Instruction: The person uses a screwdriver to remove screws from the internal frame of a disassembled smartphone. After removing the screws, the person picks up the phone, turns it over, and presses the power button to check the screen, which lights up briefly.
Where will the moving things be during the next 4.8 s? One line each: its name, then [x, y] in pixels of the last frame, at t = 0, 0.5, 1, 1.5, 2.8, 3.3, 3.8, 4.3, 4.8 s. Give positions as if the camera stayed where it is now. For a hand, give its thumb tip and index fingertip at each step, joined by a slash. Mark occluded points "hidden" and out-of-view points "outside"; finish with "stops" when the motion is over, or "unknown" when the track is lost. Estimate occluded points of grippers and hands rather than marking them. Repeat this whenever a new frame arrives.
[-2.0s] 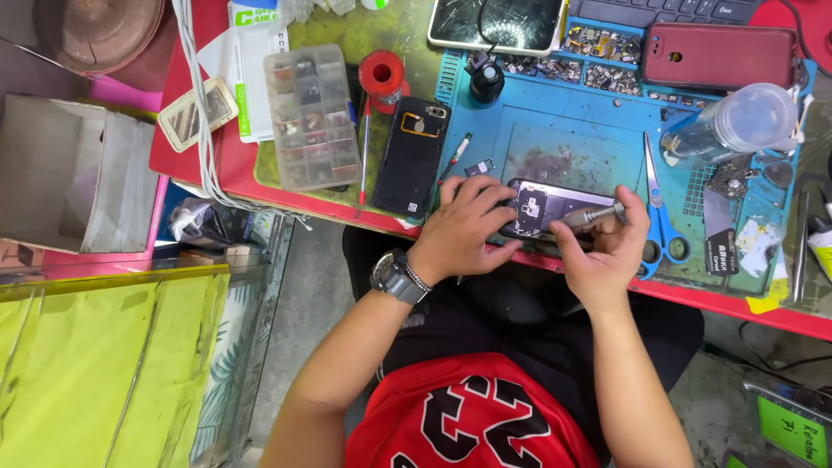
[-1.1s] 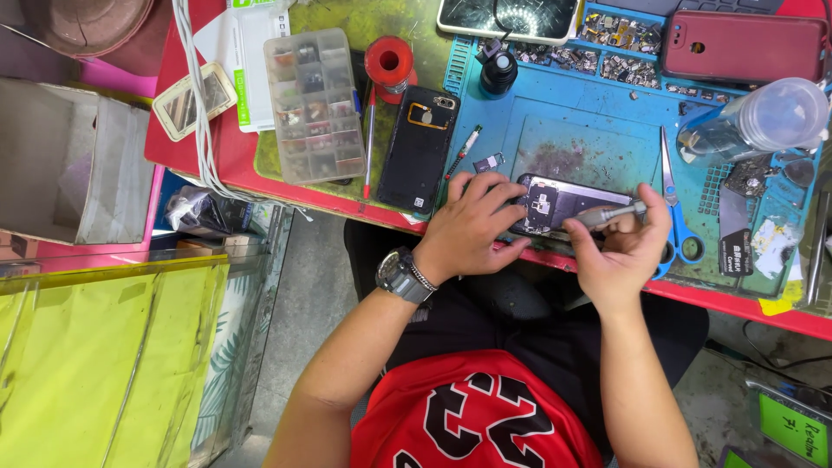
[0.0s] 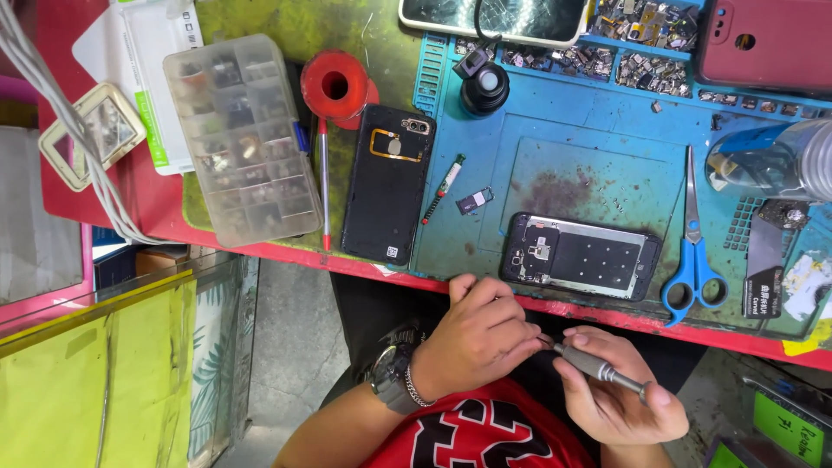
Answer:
grey precision screwdriver: [595, 367] [587, 376] [579, 382] [575, 299] [543, 315] [725, 255] [723, 237] [658, 248] [636, 254]
disassembled smartphone with exposed frame: [581, 257] [581, 257] [581, 257] [586, 266] [587, 278] [605, 293] [608, 300] stops
left hand: [544, 339]/[536, 335] [545, 321]/[522, 342] [529, 324]/[526, 338] [526, 296]/[509, 256] [523, 307]/[506, 273] [543, 255]/[541, 249] [590, 179]/[578, 179] [598, 253]/[567, 231] [571, 236]/[557, 220]
right hand: [562, 365]/[656, 387] [561, 371]/[626, 406] [556, 372]/[609, 414] [554, 298]/[623, 297] [530, 318]/[533, 300] [694, 251]/[796, 251] [695, 241]/[815, 227] [634, 254]/[736, 221] [618, 258]/[682, 230]

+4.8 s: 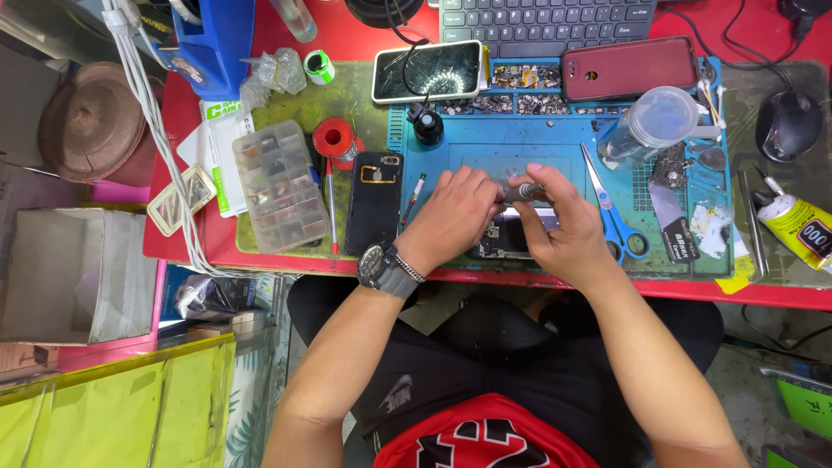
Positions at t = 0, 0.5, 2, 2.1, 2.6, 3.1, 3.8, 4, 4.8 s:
grey precision screwdriver: [521, 192] [515, 190] [520, 187] [520, 188] [516, 187] [504, 199] [500, 199] [499, 201] [530, 179]
left hand: [497, 207]/[488, 200] [498, 219]/[491, 212] [495, 212]/[496, 211] [494, 211]/[496, 212] [484, 217]/[493, 221] [484, 221]/[496, 221] [487, 220]/[488, 222] [485, 220]/[488, 223] [484, 215]/[499, 204]
right hand: [518, 203]/[533, 164] [514, 203]/[517, 162] [517, 201]/[531, 159] [517, 201]/[531, 159] [516, 199]/[520, 157] [499, 206]/[494, 182] [500, 206]/[487, 185] [494, 208]/[484, 187] [528, 182]/[544, 147]

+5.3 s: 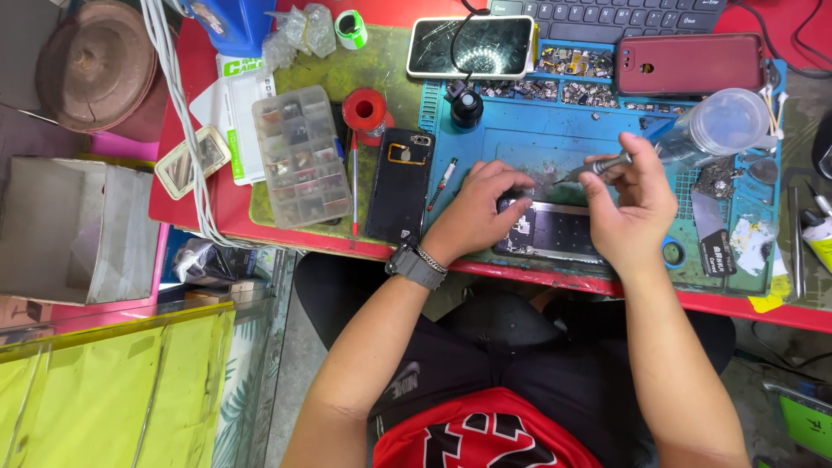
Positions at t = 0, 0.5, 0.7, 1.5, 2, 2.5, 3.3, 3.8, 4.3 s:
grey precision screwdriver: [598, 166] [562, 181] [550, 181] [553, 179] [540, 183] [520, 188] [508, 196] [646, 157] [613, 171]
left hand: [525, 204]/[532, 188] [524, 198]/[525, 194] [517, 199]/[523, 195] [518, 199]/[519, 193] [480, 195]/[514, 162] [484, 196]/[517, 167] [489, 196]/[523, 168] [498, 192]/[521, 172] [522, 197]/[528, 182]
right hand: [582, 174]/[625, 134] [550, 192]/[586, 152] [544, 191]/[564, 152] [547, 190]/[570, 150] [534, 191]/[549, 154] [517, 192]/[515, 169] [502, 201]/[492, 179] [639, 163]/[679, 121] [604, 180]/[653, 139]

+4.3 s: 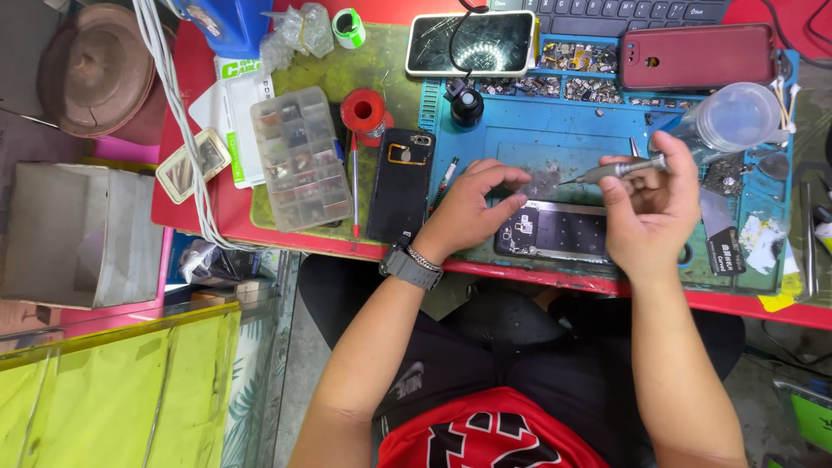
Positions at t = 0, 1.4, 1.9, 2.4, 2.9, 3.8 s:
grey precision screwdriver: [616, 170] [568, 182] [523, 228] [506, 238] [508, 244] [522, 229]
left hand: [523, 198]/[530, 181] [530, 208]/[524, 194] [489, 169]/[517, 179] [490, 170]/[516, 180] [496, 166]/[513, 164] [599, 314]/[583, 307]
right hand: [607, 179]/[658, 137] [555, 197]/[591, 148] [519, 237]/[530, 199] [510, 242]/[500, 229] [507, 249]/[499, 230] [546, 190]/[528, 205]

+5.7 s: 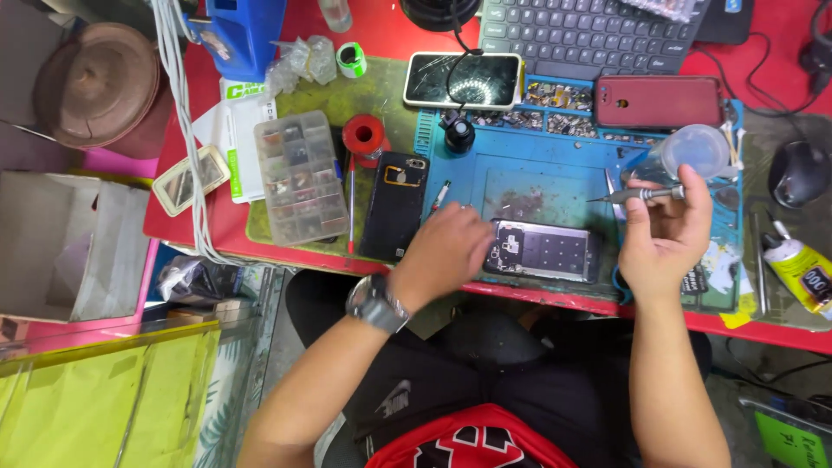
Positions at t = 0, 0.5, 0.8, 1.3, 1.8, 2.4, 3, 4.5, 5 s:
grey precision screwdriver: [637, 195] [607, 204] [599, 203] [596, 218] [535, 235] [519, 234] [502, 245] [601, 237] [580, 254]
left hand: [492, 243]/[488, 240] [503, 206]/[497, 205] [476, 191]/[476, 184] [538, 231]/[542, 228] [509, 238]/[505, 240] [490, 292]/[492, 265] [488, 288]/[490, 269] [513, 271]/[512, 250] [515, 271]/[517, 269]
right hand: [634, 196]/[687, 167] [602, 209]/[641, 177] [589, 209]/[627, 178] [594, 224]/[643, 188] [536, 243]/[548, 216] [517, 241]/[529, 210] [506, 246]/[496, 237] [607, 243]/[650, 213] [587, 263]/[628, 233]

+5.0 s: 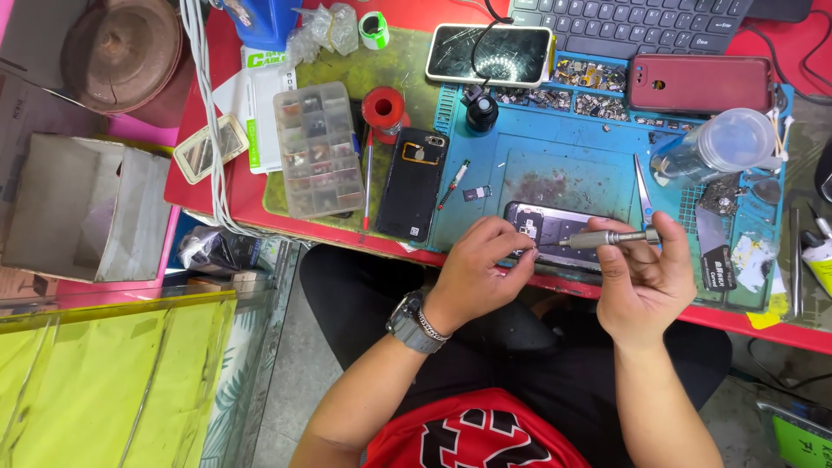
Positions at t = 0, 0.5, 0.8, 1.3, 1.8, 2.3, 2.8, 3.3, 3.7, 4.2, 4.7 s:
grey precision screwdriver: [602, 239] [601, 242] [595, 245] [598, 246] [585, 246] [565, 205] [546, 202] [529, 209] [526, 213] [521, 219] [527, 213]
left hand: [532, 252]/[533, 251] [526, 249]/[533, 242] [531, 248]/[528, 247] [528, 248]/[535, 235] [530, 245]/[531, 243] [519, 247]/[515, 220] [517, 259]/[515, 233] [516, 257]/[513, 230] [512, 261]/[515, 234] [514, 257]/[515, 234] [520, 259]/[515, 237]
right hand: [609, 249]/[655, 218] [606, 253]/[659, 222] [602, 256]/[651, 227] [603, 258]/[656, 231] [582, 261]/[636, 228] [563, 214]/[591, 183] [547, 211]/[567, 177] [535, 217]/[534, 191] [531, 216]/[521, 198] [524, 216]/[521, 200] [522, 220]/[517, 196]

